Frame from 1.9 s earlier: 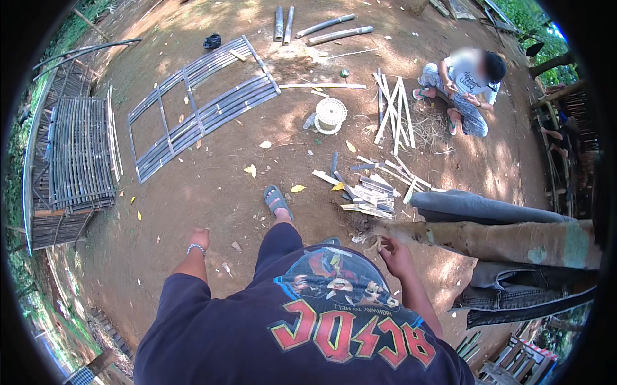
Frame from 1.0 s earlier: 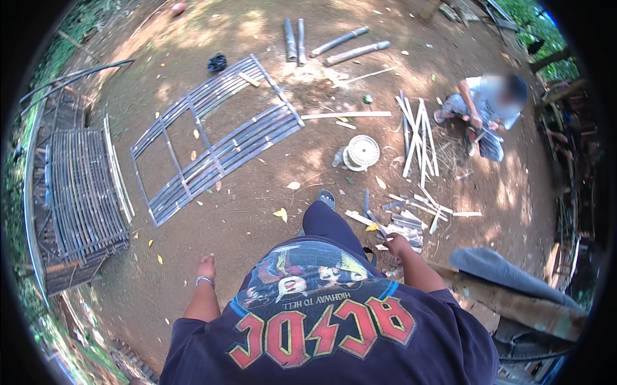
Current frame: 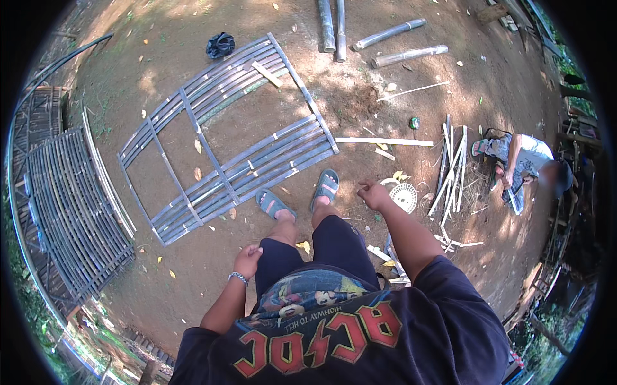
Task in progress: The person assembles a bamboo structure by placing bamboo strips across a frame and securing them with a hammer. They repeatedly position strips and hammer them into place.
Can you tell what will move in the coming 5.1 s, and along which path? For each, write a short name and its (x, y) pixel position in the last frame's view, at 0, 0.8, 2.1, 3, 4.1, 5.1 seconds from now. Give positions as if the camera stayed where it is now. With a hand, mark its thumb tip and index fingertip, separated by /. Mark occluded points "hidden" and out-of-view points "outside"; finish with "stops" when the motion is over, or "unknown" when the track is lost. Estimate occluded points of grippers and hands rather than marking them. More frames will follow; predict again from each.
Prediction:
split bamboo strip: (386, 141) (381, 144) (269, 115) (258, 167) (297, 124) (246, 112)
left hand: (260, 250)/(258, 248) (228, 234)/(227, 235) (254, 177)/(254, 175) (251, 170)/(256, 171) (231, 206)/(234, 209) (206, 138)/(200, 141)
right hand: (357, 192)/(361, 184) (351, 150)/(359, 146) (315, 151)/(316, 139) (272, 170)/(264, 156) (299, 126)/(296, 119) (255, 111)/(249, 106)

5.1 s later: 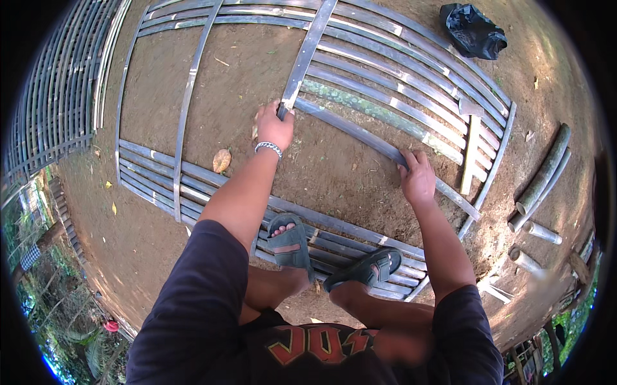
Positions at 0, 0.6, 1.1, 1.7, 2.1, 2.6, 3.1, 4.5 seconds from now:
split bamboo strip: (388, 150) (382, 155) (382, 152) (386, 142) (380, 140) (387, 141) stops
left hand: (289, 112)/(276, 103) (284, 106)/(270, 96) (281, 100)/(265, 93) (279, 98)/(269, 102) (279, 101)/(269, 101) stops
right hand: (403, 170)/(403, 153) (387, 162)/(387, 145) (384, 156)/(383, 141) (394, 153)/(392, 138) (393, 151)/(394, 136) (399, 154)/(400, 139) (400, 155)/(402, 140) (402, 152)/(410, 137)

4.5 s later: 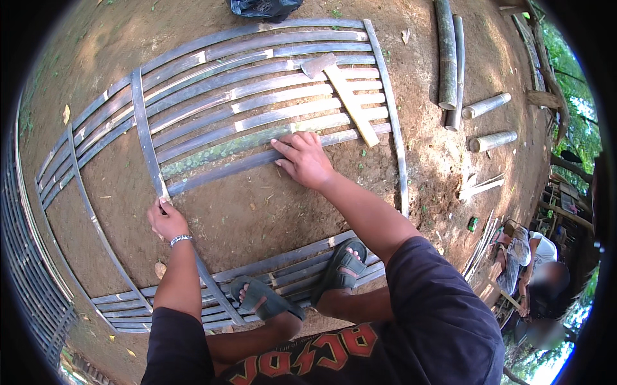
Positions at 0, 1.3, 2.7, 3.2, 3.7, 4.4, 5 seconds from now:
split bamboo strip: (273, 154) (279, 158) (279, 158) (279, 158) (279, 158) (221, 161) (262, 151)
left hand: (161, 200)/(159, 199) (164, 203)/(162, 203) (169, 201)/(165, 200) (170, 201)/(165, 198) (176, 196)/(168, 194) (171, 198)/(170, 197) (167, 193)/(164, 191)
right hand: (282, 158)/(278, 139) (391, 124)/(398, 126) outside outside (178, 186)/(179, 183) (206, 181)/(202, 165) (256, 173)/(254, 161)

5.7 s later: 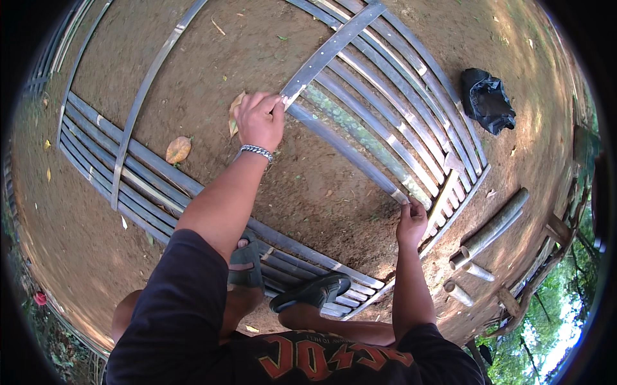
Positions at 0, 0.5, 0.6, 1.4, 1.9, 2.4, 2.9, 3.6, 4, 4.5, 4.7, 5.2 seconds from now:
wooden-handled hatchet: (445, 191) (445, 191) (445, 191) (445, 191) (445, 191) (445, 191) (445, 191) (445, 191) (445, 191) (448, 187) (434, 180) (299, 130)
left hand: (280, 103)/(278, 101) (280, 106)/(280, 103) (280, 106)/(280, 103) (278, 106)/(279, 103) (271, 99)/(267, 96) (267, 97)/(262, 95) (269, 98)/(268, 96) (267, 101)/(266, 99) (275, 104)/(275, 101) (281, 104)/(280, 103) stops
right hand: (403, 202)/(407, 200) (420, 215)/(443, 205) (423, 215)/(447, 206) (425, 216)/(447, 212) (439, 230)/(433, 239) (438, 226)/(431, 238) (439, 226)/(433, 240) (436, 225)/(432, 236) (425, 203)/(440, 201) (432, 213)/(446, 207) (419, 211)/(427, 203) (330, 176)/(335, 152)

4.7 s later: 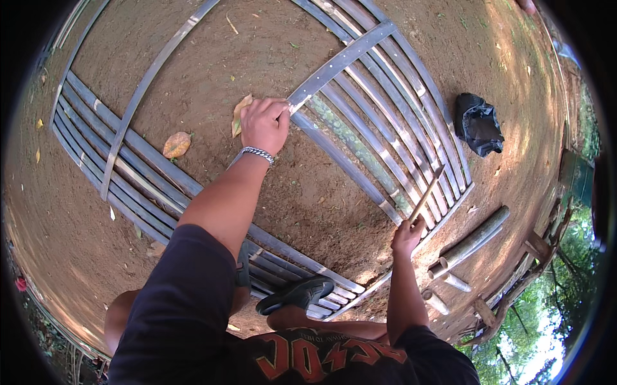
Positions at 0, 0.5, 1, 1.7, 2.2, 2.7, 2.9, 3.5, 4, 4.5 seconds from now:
wooden-handled hatchet: (424, 197) (313, 141) (313, 138) (310, 136) (317, 132) (310, 137) (320, 136) (312, 137) (314, 136) (314, 144)
left hand: (289, 110)/(289, 108) (291, 109)/(290, 108) (291, 109)/(291, 109) (291, 109)/(290, 109) (291, 109)/(291, 109) (291, 110)/(291, 110) (292, 109)/(292, 109) (292, 109)/(291, 109) (292, 110)/(291, 106) (293, 109)/(291, 94)
right hand: (406, 224)/(414, 217) (329, 184)/(336, 162) (331, 176)/(337, 151) (330, 174)/(337, 151) (331, 174)/(340, 148) (330, 176)/(338, 151) (331, 177)/(340, 151) (328, 178)/(337, 153) (329, 176)/(338, 150) (328, 180)/(336, 159)

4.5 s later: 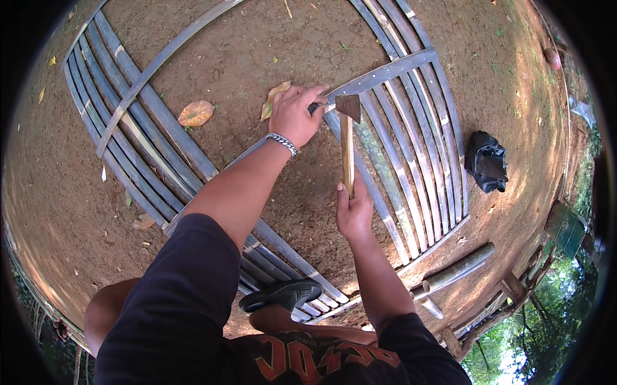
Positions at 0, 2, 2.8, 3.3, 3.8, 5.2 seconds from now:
wooden-handled hatchet: (347, 146) (367, 138) (346, 141) (362, 137) (346, 142) (355, 126)
left hand: (322, 108)/(324, 93) (324, 104)/(319, 88) (322, 104)/(317, 90) (323, 105)/(318, 89) (321, 105)/(317, 91) (304, 96)/(304, 76)
right hand: (342, 185)/(353, 167) (353, 182)/(365, 158) (348, 183)/(358, 161) (349, 182)/(360, 160) (345, 183)/(354, 161) (349, 164)/(361, 146)

